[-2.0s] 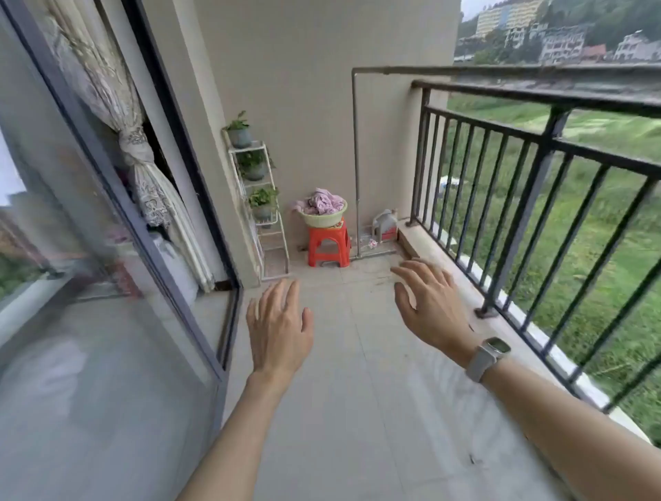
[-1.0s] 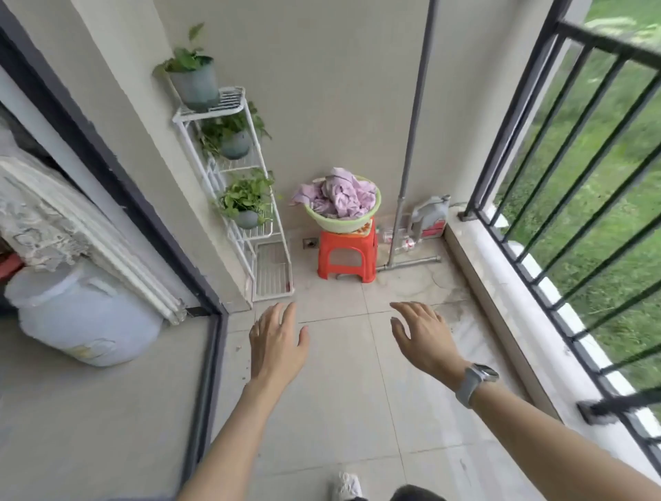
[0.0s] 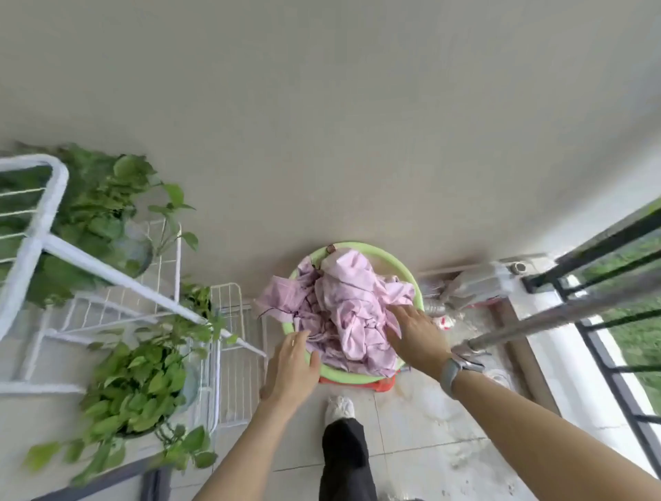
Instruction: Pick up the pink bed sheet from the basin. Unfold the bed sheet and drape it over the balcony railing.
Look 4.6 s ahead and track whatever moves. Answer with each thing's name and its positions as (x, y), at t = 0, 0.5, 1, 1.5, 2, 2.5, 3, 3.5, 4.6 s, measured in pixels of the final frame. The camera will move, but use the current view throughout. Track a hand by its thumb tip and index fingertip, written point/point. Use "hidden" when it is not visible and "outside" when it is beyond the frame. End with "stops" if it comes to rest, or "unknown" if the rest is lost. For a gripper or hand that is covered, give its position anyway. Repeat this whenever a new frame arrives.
pink patterned bed sheet: (346, 310) (345, 307) (352, 299) (352, 272) (372, 242) outside hidden hidden hidden
left hand: (315, 347)/(306, 327) (314, 303)/(307, 288) (350, 284)/(309, 283) (346, 244)/(354, 229) (386, 190)/(374, 165) unknown
right hand: (384, 326)/(386, 303) (346, 284)/(343, 272) (386, 297)/(385, 285) (374, 259)/(384, 204) (410, 190)/(403, 163) unknown

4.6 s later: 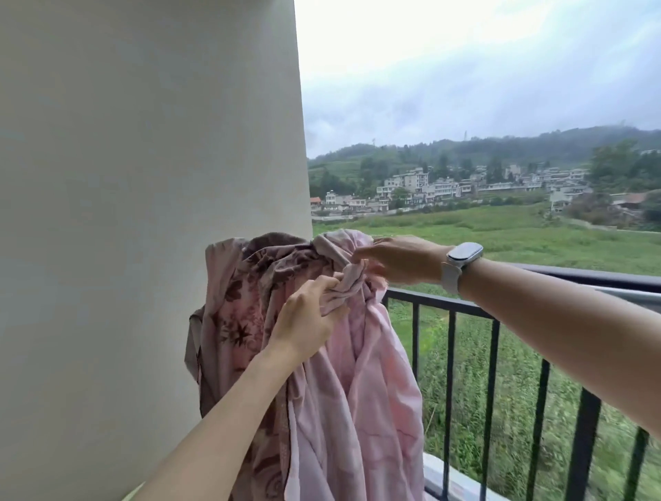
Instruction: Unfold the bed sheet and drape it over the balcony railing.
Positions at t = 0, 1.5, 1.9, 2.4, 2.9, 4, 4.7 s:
pink patterned bed sheet: (310, 377) (348, 307) (443, 327) (578, 370) (641, 398) (324, 362) (271, 321)
left hand: (346, 303)/(342, 282) (464, 228)/(471, 213) outside outside outside (300, 276)/(297, 253) (219, 251)/(218, 239)
right hand: (365, 265)/(350, 260) (522, 195)/(520, 207) outside outside outside (343, 283)/(343, 263) (247, 239)/(250, 241)

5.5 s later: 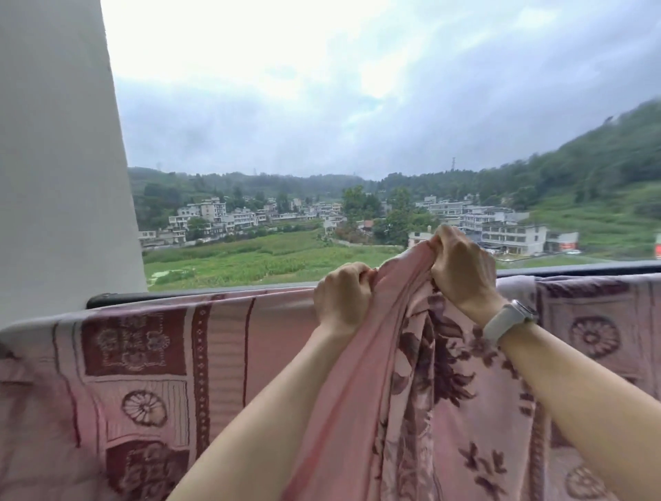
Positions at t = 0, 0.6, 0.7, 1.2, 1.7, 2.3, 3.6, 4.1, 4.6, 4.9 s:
pink patterned bed sheet: (403, 398) (413, 415) (380, 417) (176, 478) (196, 442) (171, 455) (164, 479) (366, 435) (479, 395) (538, 366)
left hand: (369, 266)/(370, 271) (318, 293)/(315, 284) (254, 304)/(253, 292) outside (49, 325)/(54, 308) (32, 302)/(28, 309) (114, 331)/(127, 308) (287, 311)/(286, 295) (511, 285)/(483, 255) (592, 278)/(575, 281)
right hand: (445, 244)/(438, 245) (372, 284)/(364, 269) (320, 297)/(313, 283) (47, 328)/(64, 316) (215, 277)/(211, 275) (74, 293)/(69, 299) (170, 315)/(185, 295) (341, 296)/(339, 295) (574, 287)/(564, 263) (660, 285)/(641, 271)

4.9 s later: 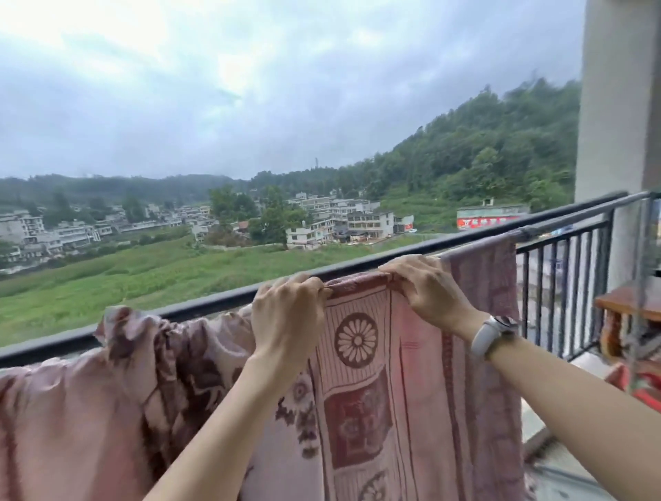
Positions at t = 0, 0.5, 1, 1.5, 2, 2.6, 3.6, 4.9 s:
pink patterned bed sheet: (289, 403) (410, 329) (518, 277) (594, 242) (624, 231) outside outside outside
left hand: (329, 288)/(320, 292) (495, 238)/(475, 246) (540, 184)/(533, 187) (606, 181)/(604, 178) (618, 191)/(605, 202) (622, 206)/(618, 205) (636, 164)/(637, 165) (647, 198)/(646, 196)
right hand: (394, 280)/(380, 268) (510, 244)/(515, 243) (572, 172)/(569, 171) (638, 166)/(641, 170) (624, 195)/(614, 199) (633, 198)/(621, 199) (610, 163)/(601, 170) (619, 198)/(619, 198)

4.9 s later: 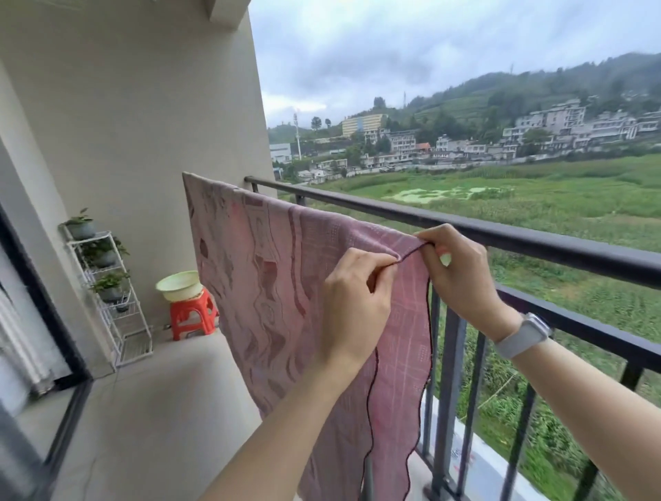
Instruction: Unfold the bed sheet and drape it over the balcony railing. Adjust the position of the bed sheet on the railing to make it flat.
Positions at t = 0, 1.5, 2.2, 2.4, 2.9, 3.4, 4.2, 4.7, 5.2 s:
pink patterned bed sheet: (284, 315) (254, 336) (266, 333) (270, 330) (204, 300) (221, 275) (237, 251) (224, 241) (211, 234)
left hand: (394, 263)/(400, 258) (389, 400)/(386, 424) (412, 398)/(414, 381) (363, 362)/(368, 354) (329, 228)/(339, 200) (294, 204)/(303, 198) (266, 200)/(274, 196) (246, 197)/(256, 190) (230, 184)/(232, 182)
right hand: (423, 239)/(418, 237) (438, 388)/(442, 405) (432, 385)/(432, 389) (446, 351)/(420, 328) (356, 254)/(374, 246) (310, 229)/(311, 204) (266, 202)/(279, 192) (258, 200)/(262, 200) (238, 184)/(240, 183)

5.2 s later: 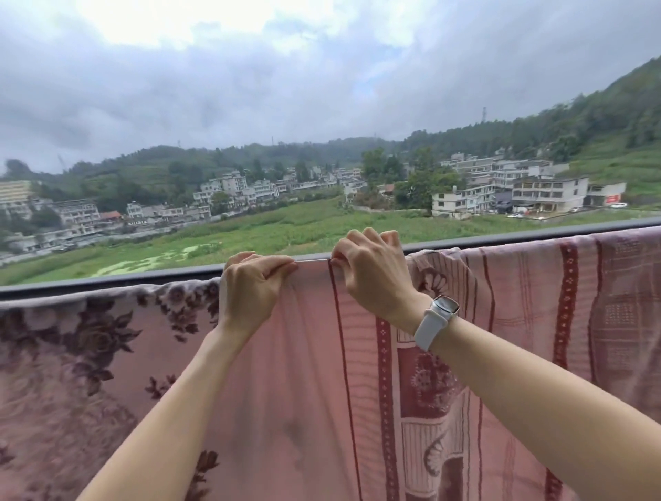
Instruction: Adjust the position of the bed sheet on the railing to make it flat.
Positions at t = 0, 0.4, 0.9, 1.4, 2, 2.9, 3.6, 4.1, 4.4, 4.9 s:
pink patterned bed sheet: (289, 393) (193, 400) (101, 387) (9, 405) outside outside outside outside outside outside
left hand: (294, 265)/(294, 260) (174, 288)/(177, 282) (82, 295)/(89, 294) outside/(6, 297) outside outside outside outside outside outside
right hand: (341, 256)/(338, 254) (216, 275)/(224, 263) (108, 280)/(124, 267) (23, 300)/(40, 295) outside outside outside outside outside outside

